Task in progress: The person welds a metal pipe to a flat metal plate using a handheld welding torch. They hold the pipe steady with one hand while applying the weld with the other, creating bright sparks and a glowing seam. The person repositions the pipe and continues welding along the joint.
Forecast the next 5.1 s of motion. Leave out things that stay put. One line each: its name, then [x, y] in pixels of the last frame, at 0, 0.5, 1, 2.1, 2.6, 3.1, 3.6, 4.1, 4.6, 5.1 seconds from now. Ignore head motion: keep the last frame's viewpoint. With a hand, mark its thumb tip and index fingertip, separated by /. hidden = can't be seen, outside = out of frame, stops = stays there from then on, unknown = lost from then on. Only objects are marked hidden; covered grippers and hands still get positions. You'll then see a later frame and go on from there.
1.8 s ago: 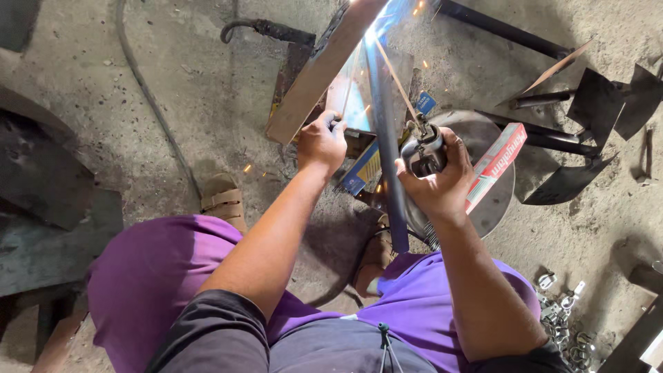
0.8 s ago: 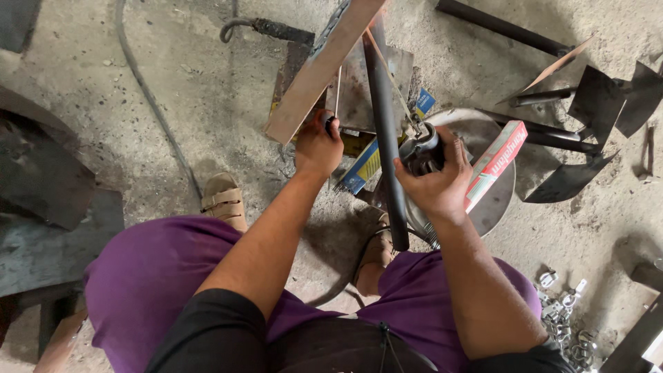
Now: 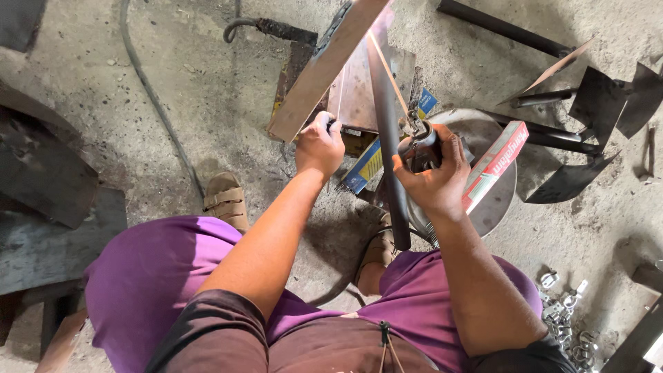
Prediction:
metal pipe with flat plate (hoe): [384, 109] [384, 109] [378, 106] [378, 103] [379, 114] [371, 138] [378, 139] stops
black welding electrode holder: [424, 146] [468, 133] [574, 160] [486, 146] [503, 145] [474, 147] [456, 131] stops
thin spare welding rod: [340, 99] [341, 103] [436, 178] [441, 211] stops
left hand: [337, 121]/[334, 120] [337, 124]/[329, 123] [416, 177]/[407, 170] [395, 181]/[382, 168] [389, 184]/[370, 160] [360, 206]/[332, 178] [370, 206]/[348, 186] stops
right hand: [396, 156]/[423, 129] [425, 149]/[465, 124] [565, 154]/[570, 146] [444, 169]/[496, 137] [459, 165]/[498, 138] [434, 166]/[469, 147] [420, 150]/[452, 130] [414, 151]/[452, 127] [423, 162]/[455, 130] [415, 154]/[453, 130]

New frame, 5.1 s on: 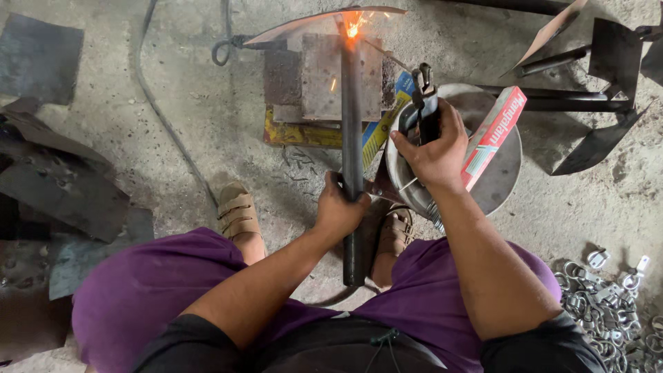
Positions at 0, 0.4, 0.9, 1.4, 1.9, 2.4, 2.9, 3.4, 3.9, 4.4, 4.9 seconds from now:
black welding electrode holder: [426, 106] [429, 109] [432, 106] [428, 107] [433, 112] [386, 134] [404, 128] [427, 120] stops
left hand: [365, 194]/[342, 179] [365, 196]/[340, 179] [367, 195]/[341, 175] [365, 194]/[341, 177] [364, 193]/[337, 175] [359, 199]/[338, 184] [358, 197]/[338, 185] [357, 199]/[339, 191] [356, 198]/[337, 189] [356, 199]/[335, 196] [356, 198]/[333, 191]
right hand: [395, 133]/[428, 103] [399, 134]/[428, 117] [400, 134]/[435, 103] [397, 135]/[433, 101] [404, 143]/[432, 118] [381, 156]/[397, 121] [386, 149]/[418, 112] [398, 146]/[425, 124] [398, 146]/[426, 120] stops

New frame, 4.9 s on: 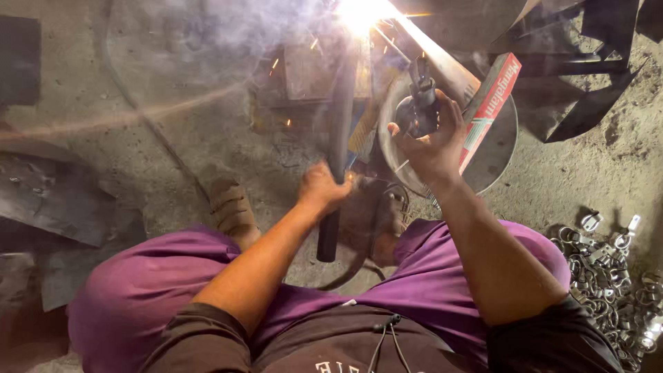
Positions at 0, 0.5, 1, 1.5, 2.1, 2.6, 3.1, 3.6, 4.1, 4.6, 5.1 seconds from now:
metal pipe with flat plate (hoe): [342, 108] [341, 108] [341, 108] [341, 103] [356, 106] [338, 122] [320, 114] [295, 82] [283, 66] [269, 55] [269, 54]
black welding electrode holder: [423, 98] [426, 97] [425, 98] [451, 109] [517, 127] [473, 98] [441, 85] [429, 98] [440, 104] [433, 106] [427, 110]
left hand: [352, 180]/[327, 175] [348, 182]/[329, 173] [349, 182]/[332, 177] [347, 179]/[337, 169] [357, 189]/[356, 188] [339, 144]/[346, 147] [295, 134]/[308, 129] [296, 87]/[266, 64] [265, 63]/[233, 41] [243, 53]/[219, 32] [231, 44]/[210, 28]
right hand: [394, 126]/[424, 97] [396, 125]/[431, 91] [395, 126]/[420, 96] [412, 132]/[449, 95] [469, 170]/[514, 110] [439, 133]/[485, 85] [413, 119]/[447, 74] [404, 128]/[441, 84] [409, 132]/[439, 105] [402, 135]/[432, 102] [400, 138]/[433, 106]

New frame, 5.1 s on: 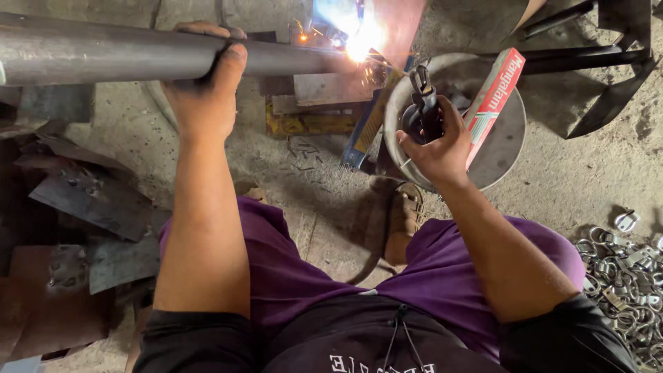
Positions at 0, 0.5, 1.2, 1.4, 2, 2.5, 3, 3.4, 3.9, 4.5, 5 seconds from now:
black welding electrode holder: [425, 104] [425, 102] [423, 105] [421, 105] [410, 118] [404, 122] [399, 130] [394, 134] [391, 140] [387, 142] [511, 123]
left hand: [239, 51]/[221, 39] [240, 49]/[222, 41] [241, 51]/[223, 41] [245, 46]/[226, 37] [247, 43]/[225, 37] [246, 40]/[228, 36] [247, 39]/[228, 36] [244, 35]/[227, 35] [245, 37]/[224, 36] [245, 37]/[222, 36] [301, 74]/[279, 51]
right hand: [401, 132]/[430, 100] [401, 131]/[432, 97] [400, 133]/[420, 106] [400, 134]/[422, 105] [389, 139]/[410, 109] [386, 148]/[408, 110] [387, 151]/[404, 117] [386, 152]/[397, 120] [387, 158]/[393, 128] [386, 159]/[390, 128] [536, 107]/[522, 104]

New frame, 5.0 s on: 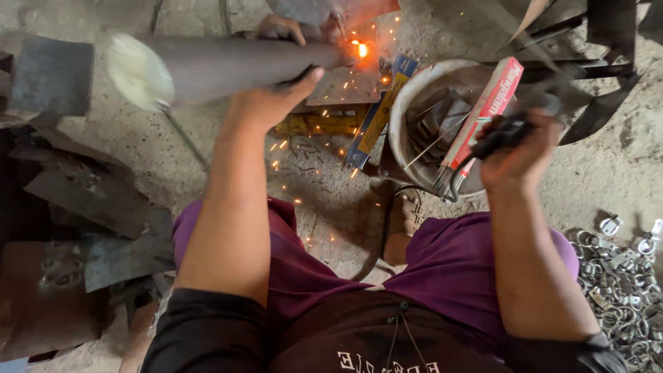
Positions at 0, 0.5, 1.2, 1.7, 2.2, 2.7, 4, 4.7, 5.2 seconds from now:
metal pipe with flat plate (hoe): [288, 60] [289, 54] [275, 50] stops
black welding electrode holder: [513, 127] [442, 113] [411, 104] [409, 109] [406, 112] [406, 113] [404, 119] [403, 120] [414, 112]
left hand: [319, 73]/[299, 49] [277, 43]/[247, 27] [253, 41]/[221, 26] [249, 41]/[219, 26] [241, 36]/[220, 15] [251, 44]/[218, 28] [248, 37]/[214, 22] [247, 33]/[214, 22] [262, 38]/[233, 24]
right hand: [538, 113]/[523, 110] [404, 148]/[438, 123] [382, 139]/[412, 100] [384, 144]/[415, 101] [383, 146]/[401, 118] [381, 143]/[412, 108] [384, 148]/[411, 114] [384, 149]/[419, 116] [388, 145]/[423, 112]

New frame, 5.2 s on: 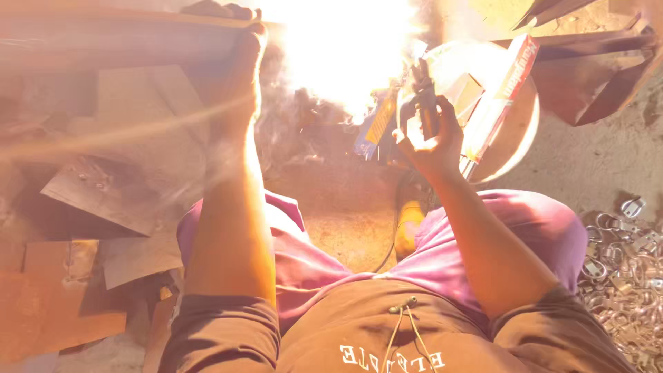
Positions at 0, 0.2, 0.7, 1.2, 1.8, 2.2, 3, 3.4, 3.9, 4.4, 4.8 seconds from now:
metal pipe with flat plate (hoe): [271, 39] [289, 45] [364, 97] [372, 120] [374, 121] [375, 122] [371, 120] [369, 120] stops
black welding electrode holder: [423, 98] [457, 86] [463, 79] [422, 76] [415, 78] [413, 76] [417, 74] [418, 73] [419, 70] [418, 73] [415, 74]
left hand: [262, 30]/[231, 17] [329, 44]/[305, 26] [370, 156]/[388, 133] [382, 198]/[387, 202] [395, 204]/[401, 210] [388, 198]/[402, 204] [384, 201]/[391, 202] [382, 199]/[388, 200] [381, 199]/[394, 201] [375, 208]/[385, 206] [374, 210]/[386, 208]
right hand: [397, 134]/[433, 97] [416, 118]/[451, 88] [427, 124]/[475, 74] [406, 122]/[437, 66] [404, 122]/[428, 70] [402, 120]/[428, 70] [404, 120]/[431, 68] [403, 119]/[432, 69] [405, 118]/[433, 68] [404, 121]/[431, 69] [404, 122]/[428, 71]

